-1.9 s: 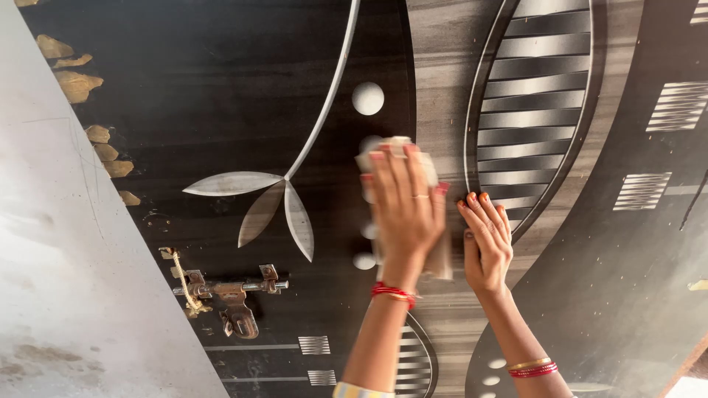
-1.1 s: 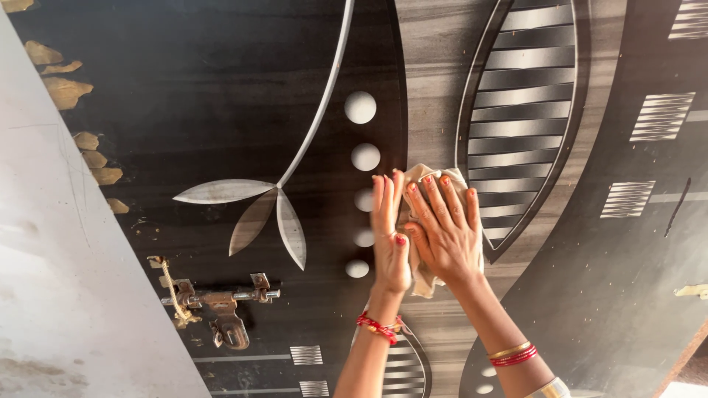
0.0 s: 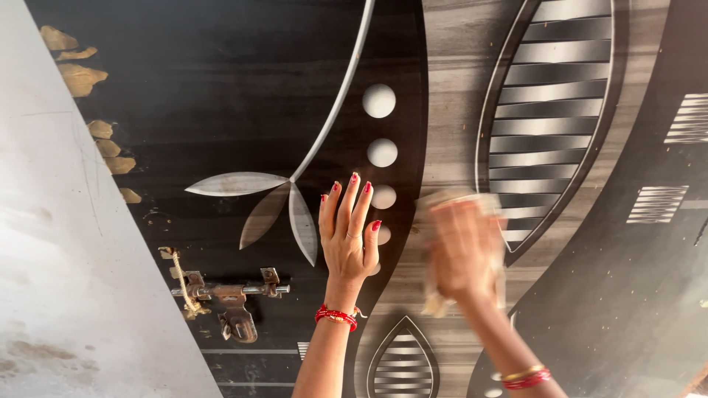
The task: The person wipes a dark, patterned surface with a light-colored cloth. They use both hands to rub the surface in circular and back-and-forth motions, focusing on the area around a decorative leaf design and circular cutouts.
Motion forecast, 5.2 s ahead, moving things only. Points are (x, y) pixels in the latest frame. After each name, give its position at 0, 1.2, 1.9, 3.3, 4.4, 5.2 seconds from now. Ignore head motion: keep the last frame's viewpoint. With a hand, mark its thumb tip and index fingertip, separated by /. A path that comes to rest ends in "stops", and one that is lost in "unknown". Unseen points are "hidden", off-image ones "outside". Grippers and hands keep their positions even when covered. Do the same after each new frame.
light beige cloth: (465, 252) (567, 202) (343, 218) (393, 124) (472, 142) (489, 243)
left hand: (373, 218)/(369, 187) (366, 211)/(363, 180) (312, 221)/(302, 195) (316, 249)/(281, 213) (379, 219)/(358, 180) (397, 193)/(377, 156)
right hand: (449, 241)/(445, 202) (559, 183)/(605, 154) (310, 219)/(295, 186) (368, 111)/(384, 63) (443, 129)/(460, 83) (465, 229)/(491, 200)

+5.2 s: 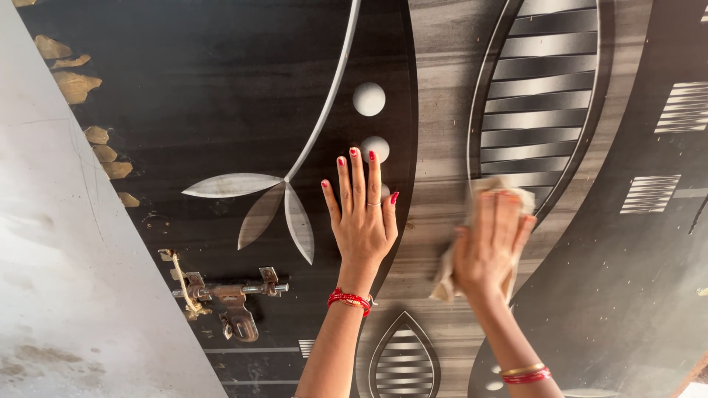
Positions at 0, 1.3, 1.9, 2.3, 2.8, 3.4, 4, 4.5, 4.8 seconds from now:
light beige cloth: (487, 238) (527, 280) (507, 254) (512, 210) (442, 160) (588, 190) (485, 247) (633, 281) (511, 265)
left hand: (393, 191)/(371, 154) (389, 189)/(372, 153) (388, 190)/(370, 155) (387, 191)/(369, 157) (375, 195)/(362, 157) stops
right hand: (462, 224)/(487, 195) (517, 267)/(545, 249) (487, 240)/(506, 214) (489, 194)/(525, 163) (408, 146)/(405, 104) (588, 166)/(633, 137) (463, 240)/(462, 205) (642, 252)/(690, 246) (476, 246)/(486, 212)

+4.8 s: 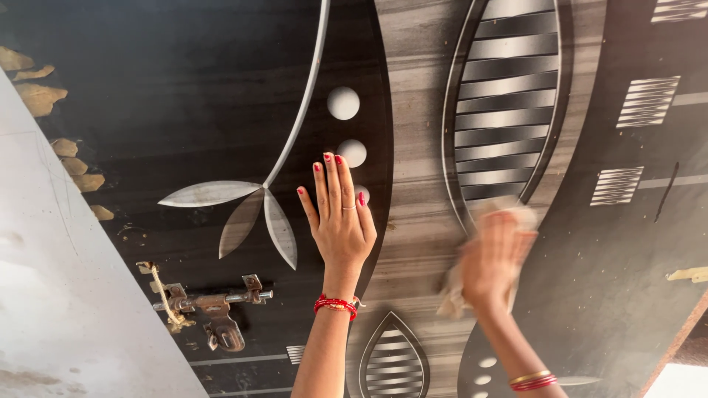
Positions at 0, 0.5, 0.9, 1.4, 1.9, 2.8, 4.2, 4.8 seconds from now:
light beige cloth: (489, 258) (472, 178) (495, 265) (522, 163) (602, 277) (376, 187) (237, 192) (286, 189)
left hand: (357, 195)/(338, 159) (359, 196)/(341, 159) (362, 194)/(341, 160) (361, 194)/(341, 161) (362, 196)/(343, 162) (341, 214)/(317, 185) (263, 168)/(211, 141) (315, 163)/(266, 138)
right hand: (456, 241)/(463, 207) (450, 167)/(450, 125) (482, 247)/(500, 221) (499, 149)/(521, 107) (615, 258)/(652, 249) (339, 185)/(334, 145) (453, 162)/(443, 136) (451, 167)/(445, 137)

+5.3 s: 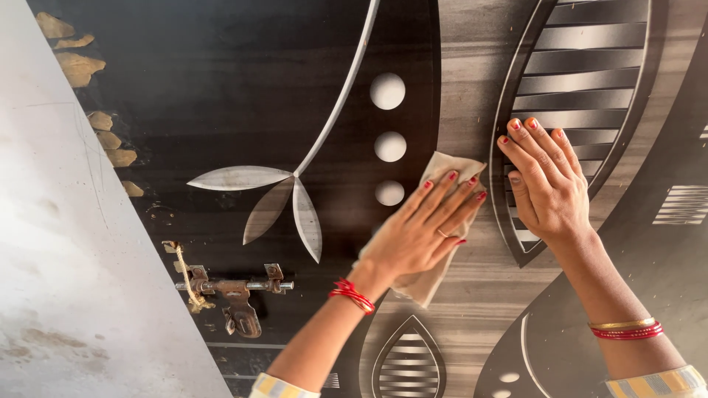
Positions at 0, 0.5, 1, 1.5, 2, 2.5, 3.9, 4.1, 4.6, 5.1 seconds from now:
light beige cloth: (429, 230) (342, 214) (317, 314) (347, 320) (498, 345) (403, 256) (352, 198) (250, 189) (401, 184) (412, 218)
left hand: (470, 243)/(482, 195) (376, 204)/(348, 165) (339, 311)/(332, 280) (354, 297)/(305, 289) (465, 386)/(532, 344) (426, 263)/(411, 219) (390, 197)/(365, 146) (283, 165)/(225, 136) (448, 185)/(419, 134) (451, 228)/(442, 176)

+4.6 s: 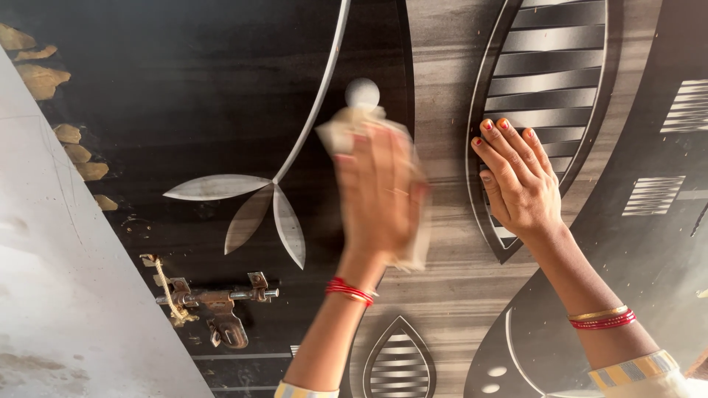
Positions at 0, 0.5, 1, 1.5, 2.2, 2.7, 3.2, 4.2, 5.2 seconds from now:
light beige cloth: (376, 186) (390, 218) (328, 150) (471, 183) (475, 196) (530, 188) (444, 219) (513, 250) (589, 219)
left hand: (421, 185)/(391, 136) (428, 227)/(416, 175) (370, 130)/(321, 87) (491, 187)/(484, 139) (369, 193)/(376, 174) (373, 194)/(374, 175) (367, 196)/(371, 176) (371, 198)/(372, 178) (374, 199)/(377, 175)
right hand: (484, 166)/(476, 138) (488, 167)/(478, 141) (486, 168)/(480, 140) (492, 184)/(489, 159) (490, 175)/(471, 162) (546, 169)/(538, 160) (405, 226)/(411, 188) (506, 231)/(522, 198) (603, 189)/(636, 155)

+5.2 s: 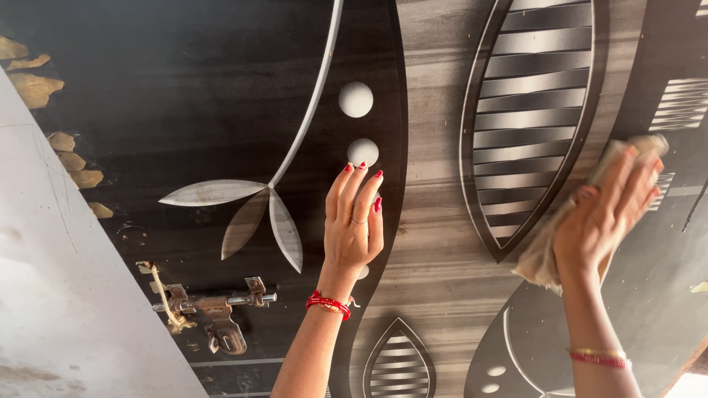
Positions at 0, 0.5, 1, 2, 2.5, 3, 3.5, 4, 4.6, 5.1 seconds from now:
light beige cloth: (586, 216) (539, 219) (396, 187) (377, 330) (419, 275) (507, 165) (646, 170) (630, 289) (458, 282) (521, 231)
left hand: (374, 199)/(377, 175) (375, 198)/(377, 174) (360, 200)/(359, 177) (291, 228)/(279, 201) (326, 222)/(315, 192) (388, 200)/(394, 171) (390, 200)/(395, 171) unknown
right hand: (600, 186)/(631, 151) (532, 197)/(558, 160) (356, 176)/(345, 137) (340, 347)/(317, 335) (380, 276)/(361, 260) (481, 144)/(490, 101) (664, 155)/(696, 109) (670, 269)/(707, 250) (429, 269)/(431, 245) (505, 214)/(512, 180)

